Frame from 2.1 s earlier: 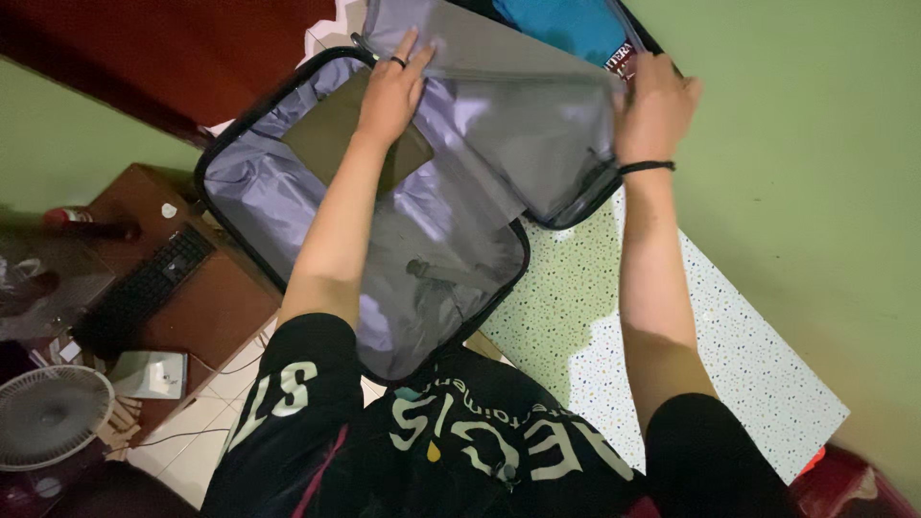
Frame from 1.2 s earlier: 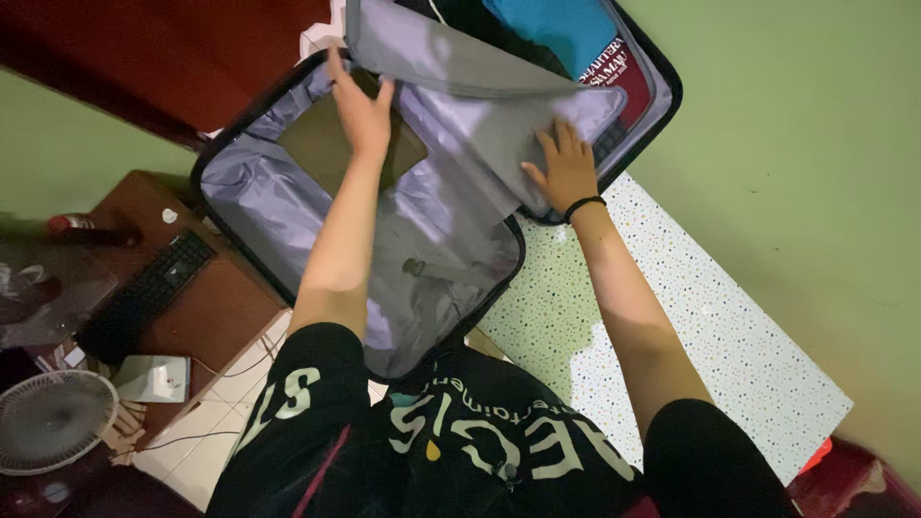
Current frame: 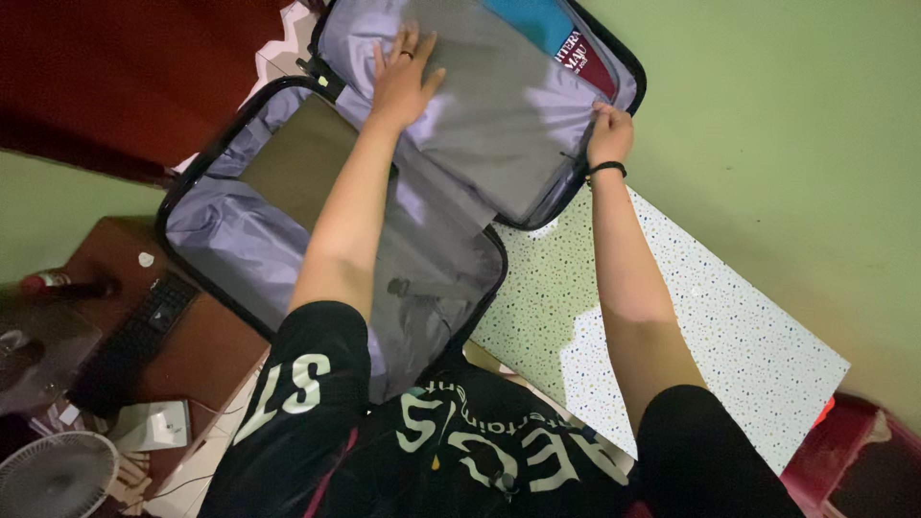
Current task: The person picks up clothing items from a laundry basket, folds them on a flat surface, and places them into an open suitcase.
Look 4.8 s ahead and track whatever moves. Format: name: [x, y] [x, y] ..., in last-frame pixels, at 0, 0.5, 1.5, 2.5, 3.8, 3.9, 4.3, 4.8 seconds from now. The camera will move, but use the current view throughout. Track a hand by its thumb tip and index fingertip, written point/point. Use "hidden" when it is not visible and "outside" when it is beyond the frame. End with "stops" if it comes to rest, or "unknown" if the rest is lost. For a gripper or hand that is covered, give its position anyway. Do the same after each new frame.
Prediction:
gray fabric suitcase divider flap: [475, 95] [466, 122] outside stops
left hand: [441, 74]/[431, 33] [417, 134]/[391, 96] [528, 349]/[536, 324] outside outside outside outside outside
right hand: [606, 108]/[597, 108] [549, 155]/[565, 127] [592, 379]/[620, 352] outside outside outside outside outside

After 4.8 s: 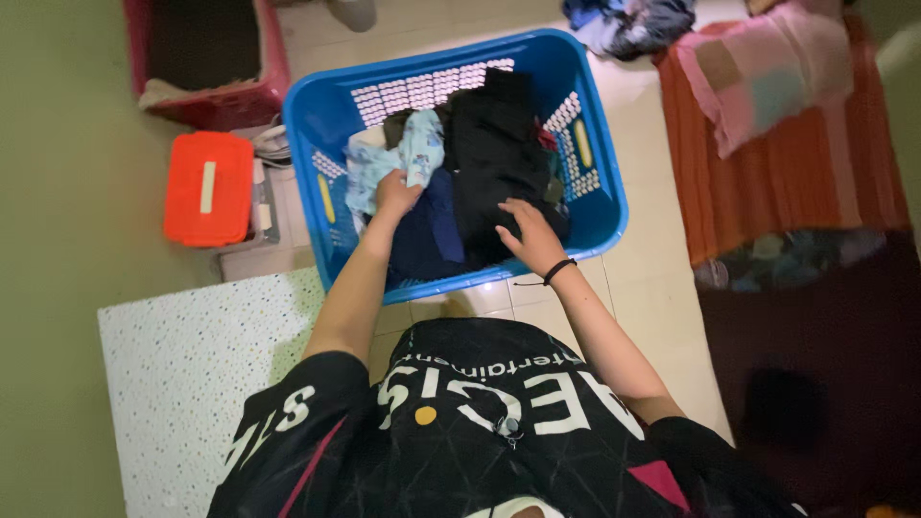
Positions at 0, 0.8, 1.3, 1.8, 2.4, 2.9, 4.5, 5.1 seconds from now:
light blue-green cartoon-print shorts: [394, 161] [345, 197] [176, 182] [29, 169] outside outside outside outside
left hand: [420, 183]/[409, 173] [327, 247]/[323, 212] [187, 191]/[136, 107] [60, 183]/outside outside outside outside outside
right hand: [499, 231]/[502, 207] [361, 200]/[361, 177] [203, 202]/[169, 152] [84, 161]/[24, 134] outside outside outside outside

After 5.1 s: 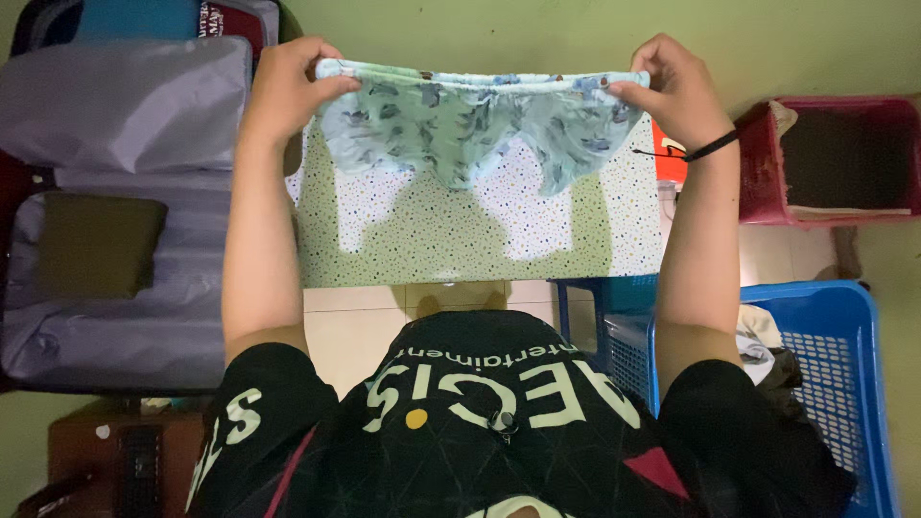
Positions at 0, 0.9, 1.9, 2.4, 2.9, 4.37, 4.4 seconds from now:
light blue-green cartoon-print shorts: [478, 122] [372, 130] [440, 173] [440, 179] [450, 186] [475, 140] [478, 141]
left hand: [354, 86]/[339, 66] outside [396, 243]/[386, 228] [390, 292]/[391, 267] [390, 297]/[389, 284] [441, 53]/[440, 23] [445, 64]/[444, 36]
right hand: [614, 87]/[633, 72] [480, 202]/[485, 199] [517, 259]/[515, 238] [518, 268]/[521, 251] [537, 282]/[527, 260] [545, 148]/[563, 141] [544, 149]/[563, 141]

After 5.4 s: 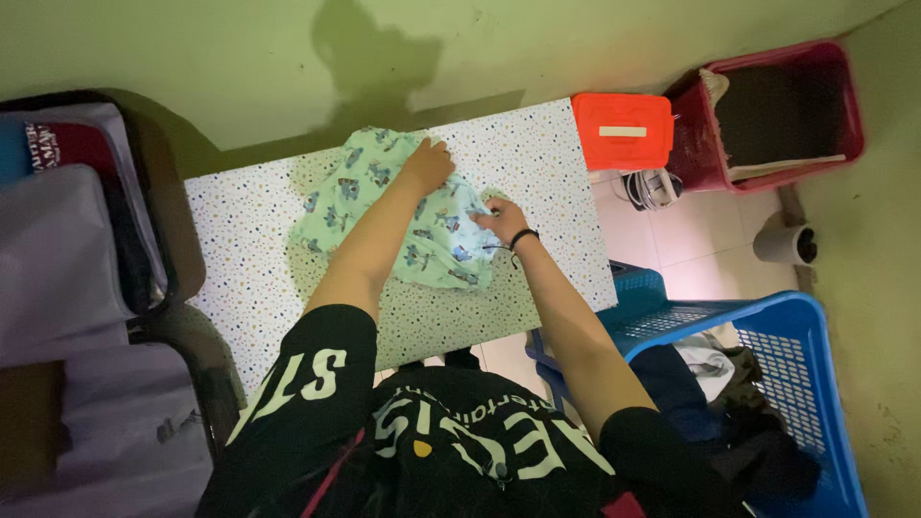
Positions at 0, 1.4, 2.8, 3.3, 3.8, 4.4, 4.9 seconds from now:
light blue-green cartoon-print shorts: [410, 211] [382, 209] [401, 256] [404, 260] [405, 252] [402, 238] [406, 255]
left hand: [440, 177]/[443, 173] [270, 249]/[266, 236] [310, 276]/[309, 268] [330, 281]/[324, 269] [310, 240]/[302, 225] [328, 272]/[333, 248] [310, 257]/[310, 249]
right hand: [473, 219]/[484, 217] [513, 219]/[508, 201] [501, 253]/[503, 242] [492, 249]/[498, 242] [491, 226]/[506, 208] [490, 262]/[481, 244] [504, 244]/[509, 234]

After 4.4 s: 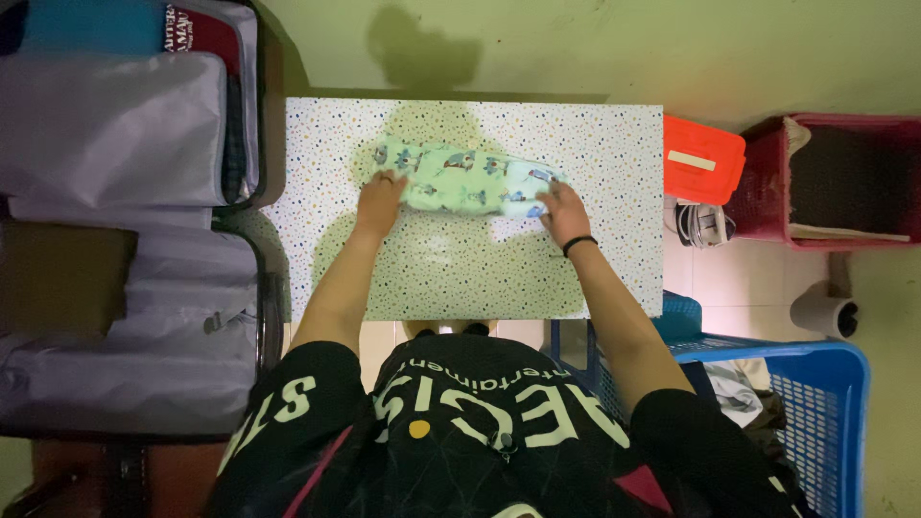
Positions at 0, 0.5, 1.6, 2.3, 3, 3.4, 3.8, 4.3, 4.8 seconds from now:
light blue-green cartoon-print shorts: [466, 180] [469, 193] [463, 214] [465, 213] [457, 211] [446, 205] [444, 202] stops
left hand: [392, 201]/[401, 179] [384, 177]/[385, 170] [456, 222]/[446, 188] [441, 217]/[420, 179] [497, 210]/[491, 181] [459, 168]/[454, 166] [427, 197]/[401, 183] [413, 202]/[386, 191] [419, 210]/[400, 213]
right hand: [544, 216]/[540, 197] [562, 200]/[567, 194] [484, 227]/[499, 194] [529, 209]/[564, 189] [533, 194]/[567, 186] [480, 185]/[485, 174] [442, 211]/[435, 206] [455, 226]/[448, 198] [452, 231]/[446, 200]

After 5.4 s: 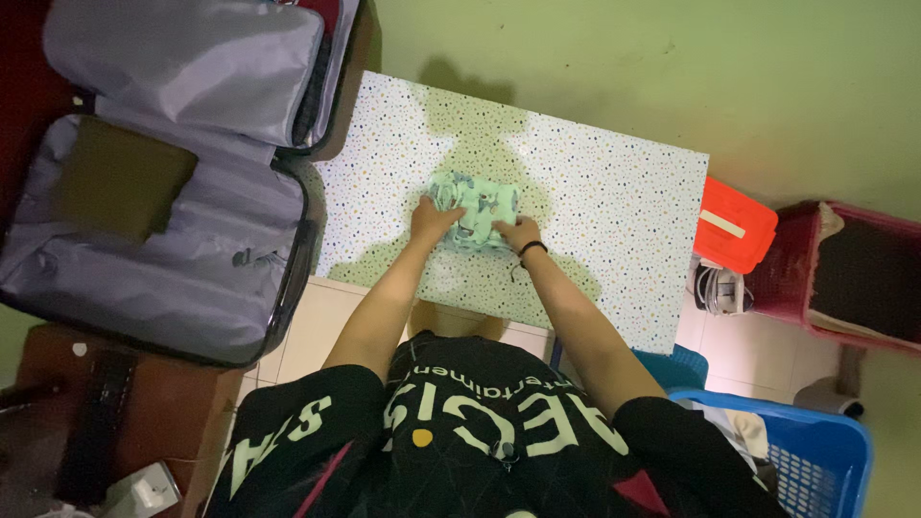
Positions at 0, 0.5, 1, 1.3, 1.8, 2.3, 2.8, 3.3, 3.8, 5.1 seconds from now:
light blue-green cartoon-print shorts: [473, 211] [468, 192] [466, 186] [462, 195] [429, 179] [366, 128] [349, 50] [348, 34] [348, 32] [352, 18]
gray fabric suitcase divider flap: [187, 63] [187, 63] [187, 63] [187, 63] [187, 63] [187, 63] [187, 63] outside outside outside
left hand: [464, 212]/[430, 200] [467, 191]/[456, 179] [455, 196]/[456, 182] [449, 191]/[453, 188] [404, 169]/[421, 173] [336, 120]/[361, 116] [301, 71]/[281, 48] [267, 74]/[260, 81] [282, 73]/[266, 80] [270, 76]/[268, 61]
right hand: [491, 221]/[506, 221] [492, 194]/[485, 190] [487, 175]/[483, 167] [465, 182]/[470, 177] [425, 177]/[431, 148] [367, 122]/[376, 93] [352, 50]/[351, 41] [352, 31]/[348, 19] [352, 27]/[348, 17] [356, 13]/[352, 4]

